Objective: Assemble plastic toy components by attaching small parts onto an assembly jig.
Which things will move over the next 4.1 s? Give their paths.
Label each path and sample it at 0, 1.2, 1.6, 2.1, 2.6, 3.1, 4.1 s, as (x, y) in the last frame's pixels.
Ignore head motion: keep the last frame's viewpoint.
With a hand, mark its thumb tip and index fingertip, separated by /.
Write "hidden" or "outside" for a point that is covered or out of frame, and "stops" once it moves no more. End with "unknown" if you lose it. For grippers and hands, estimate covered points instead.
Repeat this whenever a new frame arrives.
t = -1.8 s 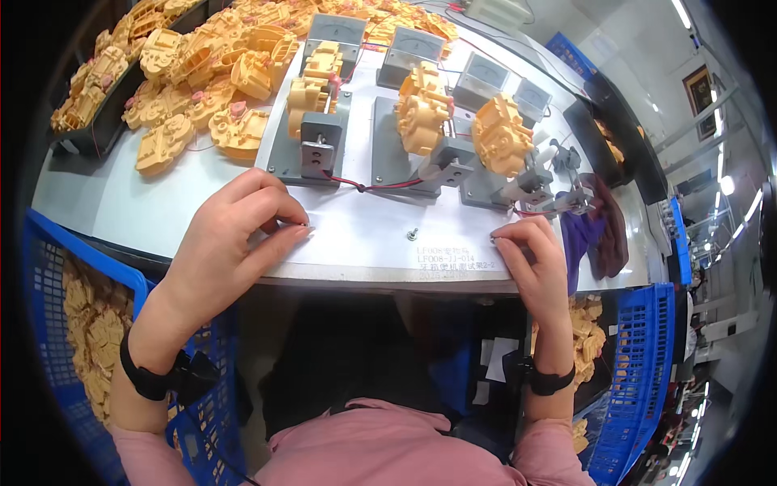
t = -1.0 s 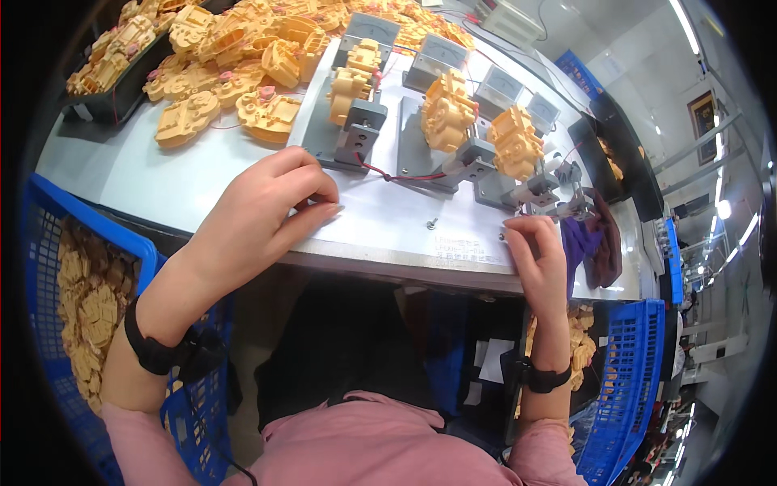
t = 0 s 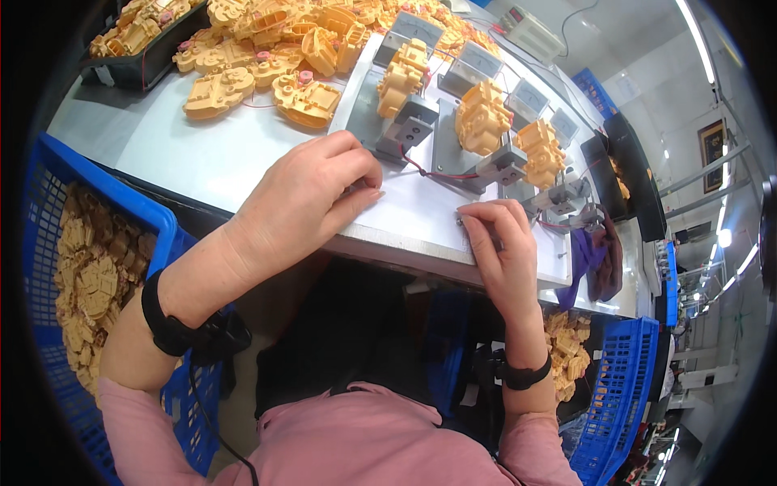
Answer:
left hand: (367, 197)/(366, 185) (368, 196)/(367, 187) (364, 202)/(364, 193) (351, 200)/(354, 191) (346, 203)/(351, 193) (357, 202)/(361, 191) (338, 182)/(334, 179)
right hand: (467, 224)/(468, 216) (528, 241)/(535, 226) (485, 221)/(491, 209) (470, 223)/(482, 215) (474, 226)/(481, 215) (479, 230)/(487, 221) (455, 221)/(469, 216)

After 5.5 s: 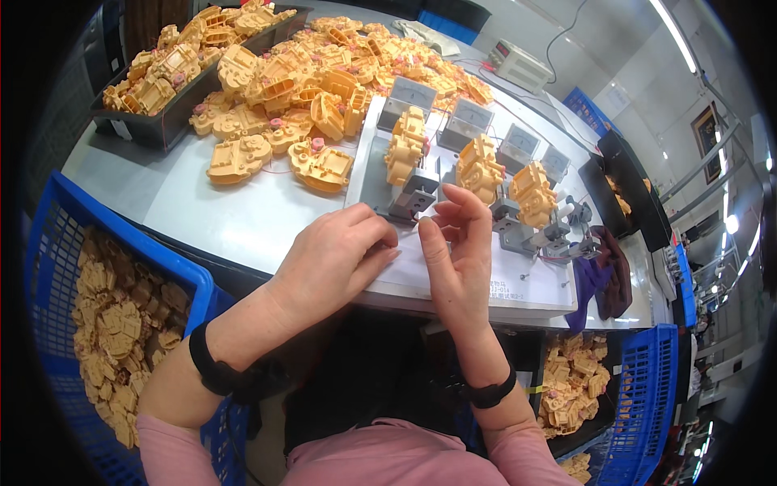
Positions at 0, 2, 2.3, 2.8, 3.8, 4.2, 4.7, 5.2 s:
yellow plastic toy gearbox: (407, 146) (546, 352) (589, 422) (589, 422) hidden hidden hidden hidden
left hand: (389, 255)/(386, 243) (529, 339)/(544, 275) (576, 383)/(604, 340) (468, 365)/(519, 309) (272, 259)/(298, 225) (174, 288)/(205, 255) (328, 281)/(331, 267) (344, 299)/(337, 283)
right hand: (417, 227)/(445, 190) (560, 336)/(546, 310) (602, 404)/(595, 389) (594, 403)/(591, 391) (589, 397)/(580, 380) (572, 351)/(554, 330) (490, 280)/(493, 267) (457, 277)/(464, 273)

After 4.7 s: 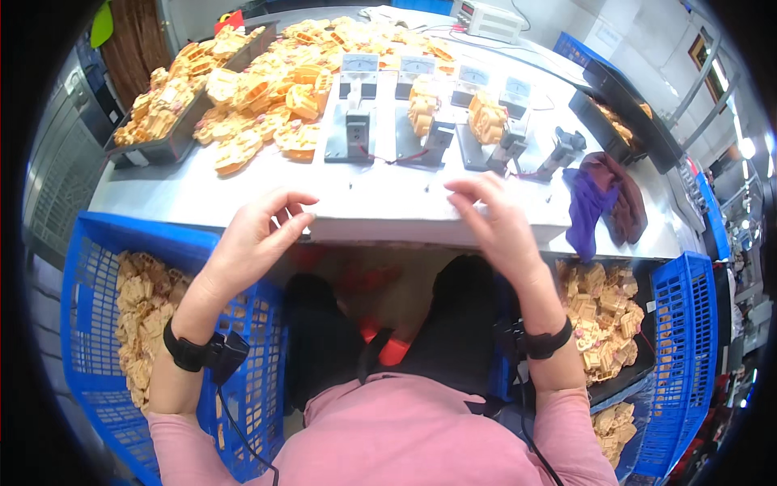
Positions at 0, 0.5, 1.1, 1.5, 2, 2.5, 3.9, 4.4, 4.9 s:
yellow plastic toy gearbox: (424, 108) (424, 108) (424, 108) (424, 108) (424, 108) (424, 108) (424, 108) (424, 108) (396, 92)
left hand: (303, 221)/(308, 212) (324, 238)/(316, 225) (326, 241)/(319, 228) (328, 237)/(320, 224) (332, 229)/(326, 221) (332, 228)/(325, 219) (329, 226)/(322, 218) (389, 133)/(384, 119) (405, 84)/(397, 51)
right hand: (453, 200)/(454, 188) (425, 206)/(432, 200) (433, 213)/(436, 201) (432, 210)/(435, 198) (433, 204)/(436, 195) (443, 196)/(444, 190) (429, 199)/(435, 194) (435, 178)/(446, 160) (405, 163)/(421, 134)

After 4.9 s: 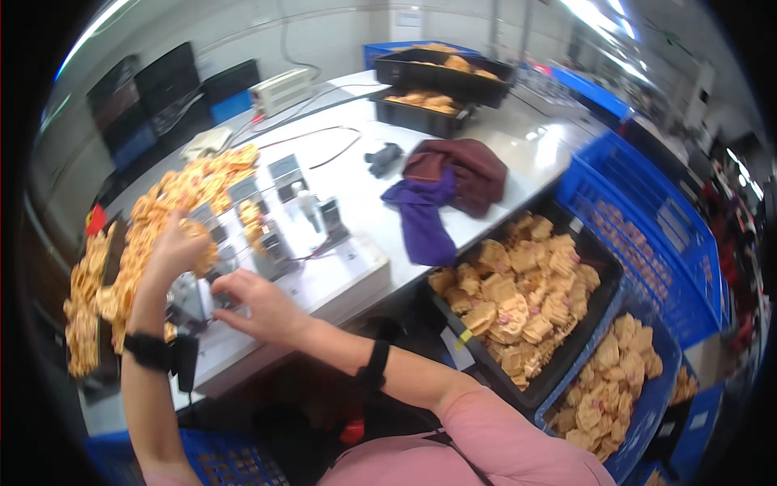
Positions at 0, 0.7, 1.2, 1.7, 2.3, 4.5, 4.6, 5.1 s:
yellow plastic toy gearbox: (198, 247) (621, 167) hidden hidden hidden hidden hidden hidden
left hand: (196, 238)/(182, 209) (228, 361)/(231, 319) (195, 357)/(195, 353) (214, 365)/(212, 360) stops
right hand: (218, 313)/(214, 284) (623, 162)/(615, 159) (344, 278)/(343, 263) (313, 292)/(308, 278) (308, 287)/(310, 282) (324, 284)/(321, 277) stops

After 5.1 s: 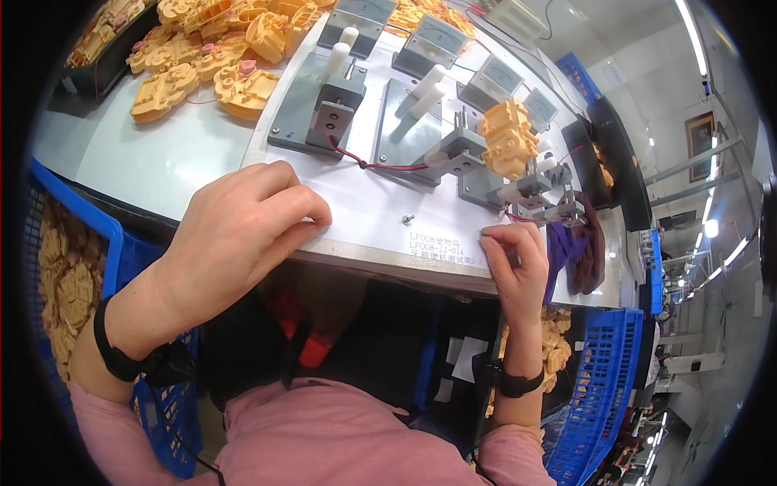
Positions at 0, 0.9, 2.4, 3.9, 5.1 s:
left hand: (303, 226)/(307, 219) (279, 224)/(291, 215) (192, 178)/(200, 171) (257, 219)/(264, 214) (262, 218)/(273, 212)
right hand: (483, 242)/(490, 235) (476, 242)/(481, 236) (467, 233)/(470, 230) (472, 239)/(478, 232) (474, 241)/(482, 240)

